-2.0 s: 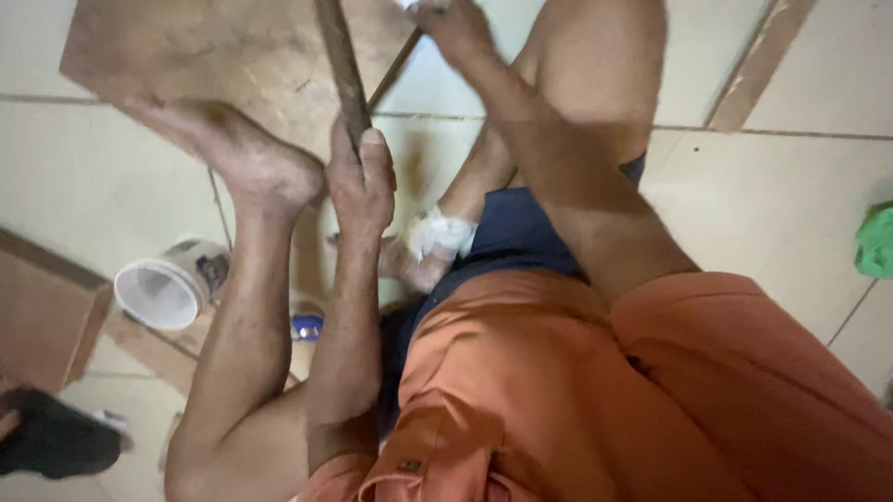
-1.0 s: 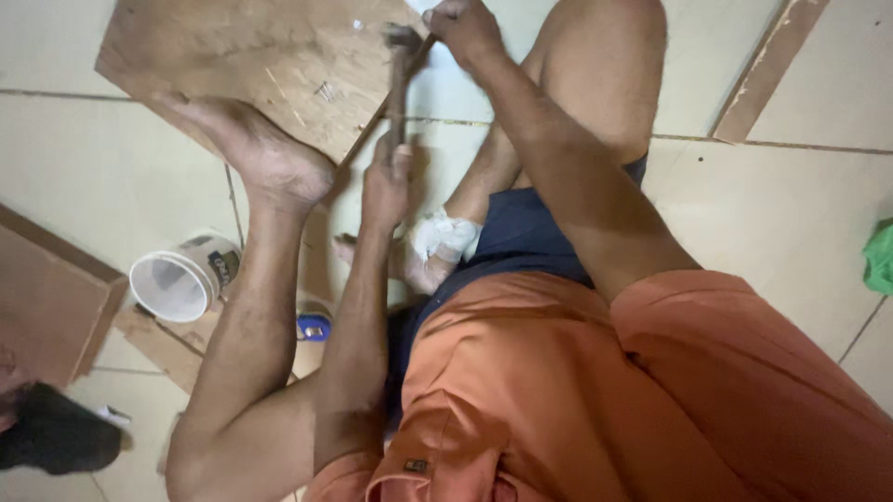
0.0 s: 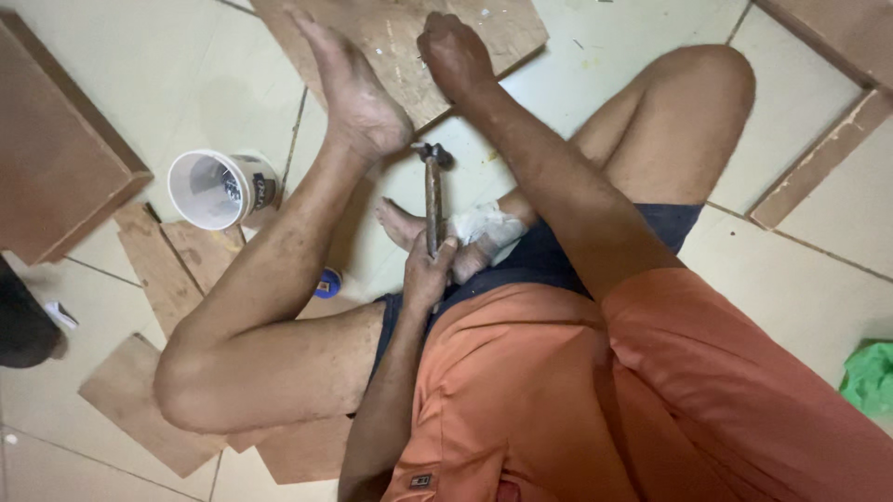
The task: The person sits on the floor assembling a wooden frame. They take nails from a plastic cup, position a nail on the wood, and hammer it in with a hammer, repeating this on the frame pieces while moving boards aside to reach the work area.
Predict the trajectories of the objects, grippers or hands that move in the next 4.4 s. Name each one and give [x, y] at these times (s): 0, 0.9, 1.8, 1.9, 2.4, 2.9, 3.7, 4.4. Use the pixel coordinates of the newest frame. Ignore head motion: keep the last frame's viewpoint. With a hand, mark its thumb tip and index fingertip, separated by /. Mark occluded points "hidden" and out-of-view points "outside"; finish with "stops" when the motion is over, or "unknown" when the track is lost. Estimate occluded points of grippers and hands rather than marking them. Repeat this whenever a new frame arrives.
hammer with wooden handle: [434, 199] [451, 192] [455, 192] [454, 192] [463, 188] [458, 155] [463, 174] [462, 181]
small metal nail: hidden [520, 45] hidden hidden hidden [480, 176] [480, 194] hidden
left hand: [452, 241]/[442, 230] [471, 236]/[456, 223] [474, 238]/[457, 223] [474, 238]/[458, 223] [470, 231]/[468, 239] [470, 182]/[473, 173] [479, 198]/[468, 192] [471, 198]/[464, 196]
right hand: [426, 44]/[424, 46] [514, 53]/[513, 38] [491, 71]/[495, 64] [493, 68]/[498, 61] [503, 125]/[547, 53] [489, 173]/[508, 91] [489, 197]/[476, 149] [506, 149]/[494, 97]

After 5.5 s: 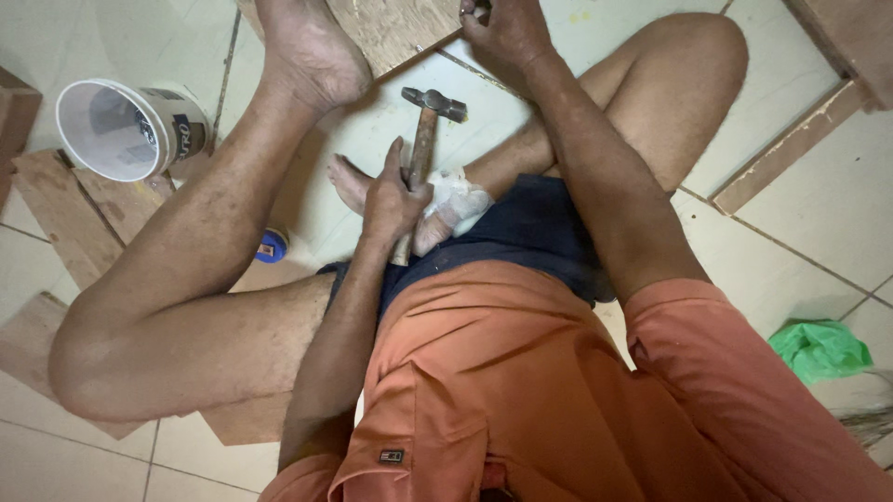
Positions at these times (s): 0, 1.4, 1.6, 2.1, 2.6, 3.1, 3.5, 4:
hammer with wooden handle: [423, 146] [439, 70] [416, 66] [412, 86] [431, 68] [431, 64] [423, 62] [432, 66]
left hand: [429, 189]/[395, 140] [439, 137]/[421, 103] [427, 138]/[404, 107] [421, 148]/[404, 122] [430, 135]/[417, 105] [428, 135]/[418, 111] [424, 133]/[411, 102] [430, 124]/[417, 95]
right hand: [468, 16]/[474, 5] [455, 19]/[454, 5] [471, 20]/outside [465, 23]/outside [451, 23]/[461, 13] [450, 25]/outside [456, 25]/outside [473, 21]/outside

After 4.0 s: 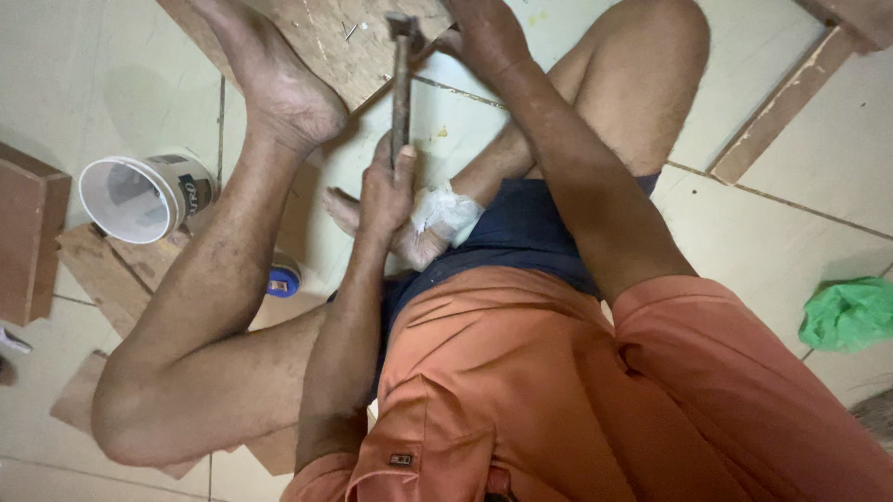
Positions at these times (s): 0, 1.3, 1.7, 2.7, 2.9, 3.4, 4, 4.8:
hammer with wooden handle: [402, 91] [379, 81] [405, 85] [391, 152] [396, 150] [395, 151] [391, 155] [382, 113]
small metal nail: hidden hidden hidden hidden hidden [467, 9] [393, 69] hidden
left hand: [408, 144]/[394, 120] [398, 147]/[389, 129] [400, 139]/[391, 135] [417, 198]/[413, 205] [420, 196]/[410, 199] [421, 198]/[410, 201] [418, 204]/[407, 207] [399, 174]/[396, 167]
right hand: [439, 39]/outside [440, 38]/outside [438, 35]/outside [342, 19]/[344, 19] [353, 17]/[351, 6] [468, 11]/[464, 0] [396, 61]/[393, 52] [395, 58]/[387, 27]

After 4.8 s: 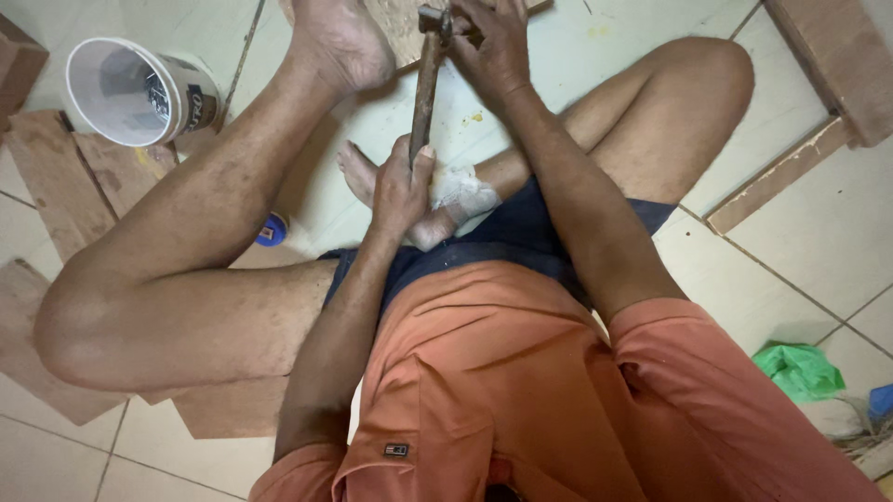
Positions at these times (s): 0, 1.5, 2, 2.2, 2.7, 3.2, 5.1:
hammer with wooden handle: [426, 84] [421, 77] [403, 61] [412, 84] [416, 64] [415, 87] [434, 142]
left hand: [427, 150]/[422, 142] [419, 136]/[419, 151] [405, 143]/[410, 135] [414, 146]/[407, 128] [410, 139]/[405, 129] [414, 145]/[400, 126] [440, 197]/[423, 191]
right hand: [452, 34]/[454, 0] [460, 43]/outside [460, 41]/outside [459, 48]/outside [458, 44]/outside [460, 42]/outside outside

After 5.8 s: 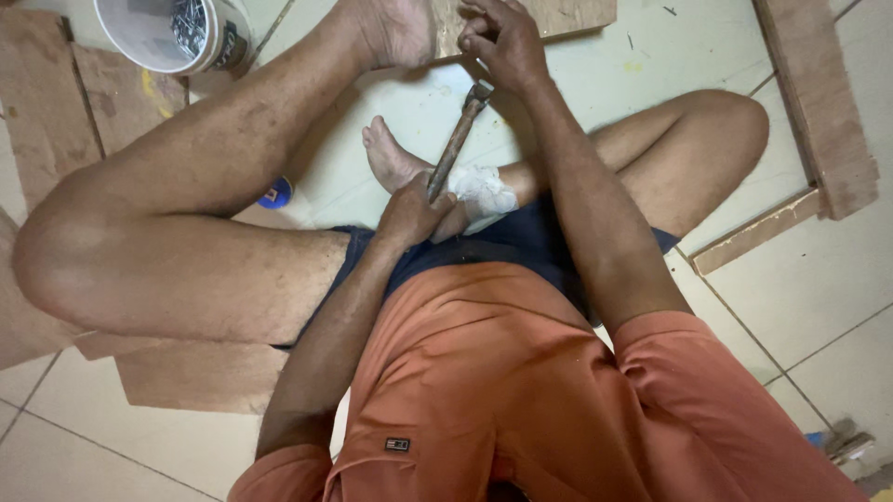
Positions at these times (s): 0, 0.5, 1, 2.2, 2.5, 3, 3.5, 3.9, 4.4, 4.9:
hammer with wooden handle: [456, 139] [459, 141] [432, 130] [418, 91] [420, 103] [420, 93] [408, 86] [396, 93] [416, 120] [429, 94]
small metal nail: [465, 40] [467, 39] [456, 58] hidden hidden hidden hidden hidden hidden hidden
left hand: [453, 197]/[438, 186] [457, 197]/[439, 186] [440, 191]/[427, 180] [416, 170]/[417, 150] [419, 161]/[422, 160] [417, 163]/[418, 156] [412, 165]/[418, 152] [410, 169]/[408, 157] [419, 171]/[409, 146] [420, 157]/[417, 154]
right hand: [466, 37]/[465, 2] [469, 37]/[469, 20] [466, 46]/outside [474, 65]/[486, 1] [478, 63]/outside [475, 62]/[492, 5] [474, 62]/[491, 6] [475, 61]/[491, 7] [475, 62]/[490, 6] [472, 61]/outside

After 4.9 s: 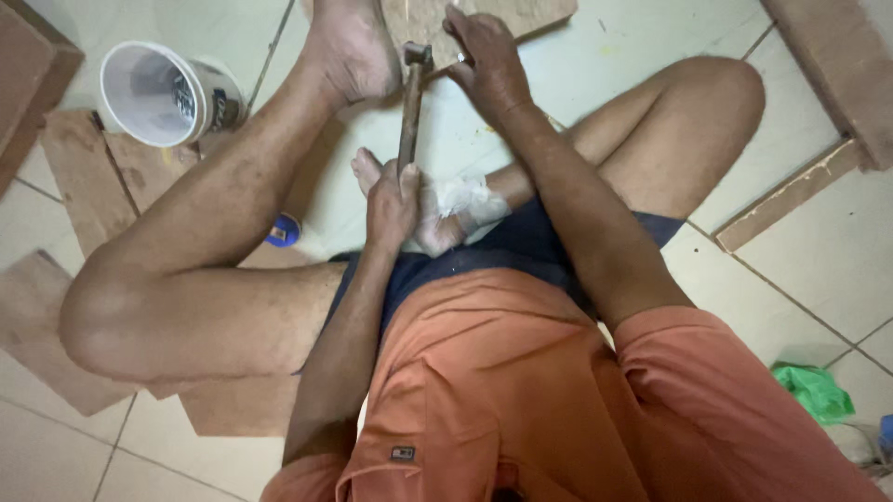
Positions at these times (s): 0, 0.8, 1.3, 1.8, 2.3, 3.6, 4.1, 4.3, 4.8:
hammer with wooden handle: [410, 112] [340, 108] [262, 237] [168, 391] [317, 200] [343, 211] stops
left hand: [411, 172]/[410, 170] [360, 179]/[361, 180] [334, 108]/[294, 76] [302, 177]/[273, 163] [341, 235]/[330, 232] [365, 226]/[360, 219] [367, 227]/[361, 224] [367, 230]/[362, 225] [368, 232]/[365, 234]
right hand: [448, 71]/[451, 8] [483, 86]/[489, 71] [485, 99]/[475, 93] [443, 120]/[433, 99] [363, 95]/[343, 77] [346, 154]/[347, 151] [345, 134]/[327, 139] [347, 152]/[333, 157] [355, 148]/[343, 148]

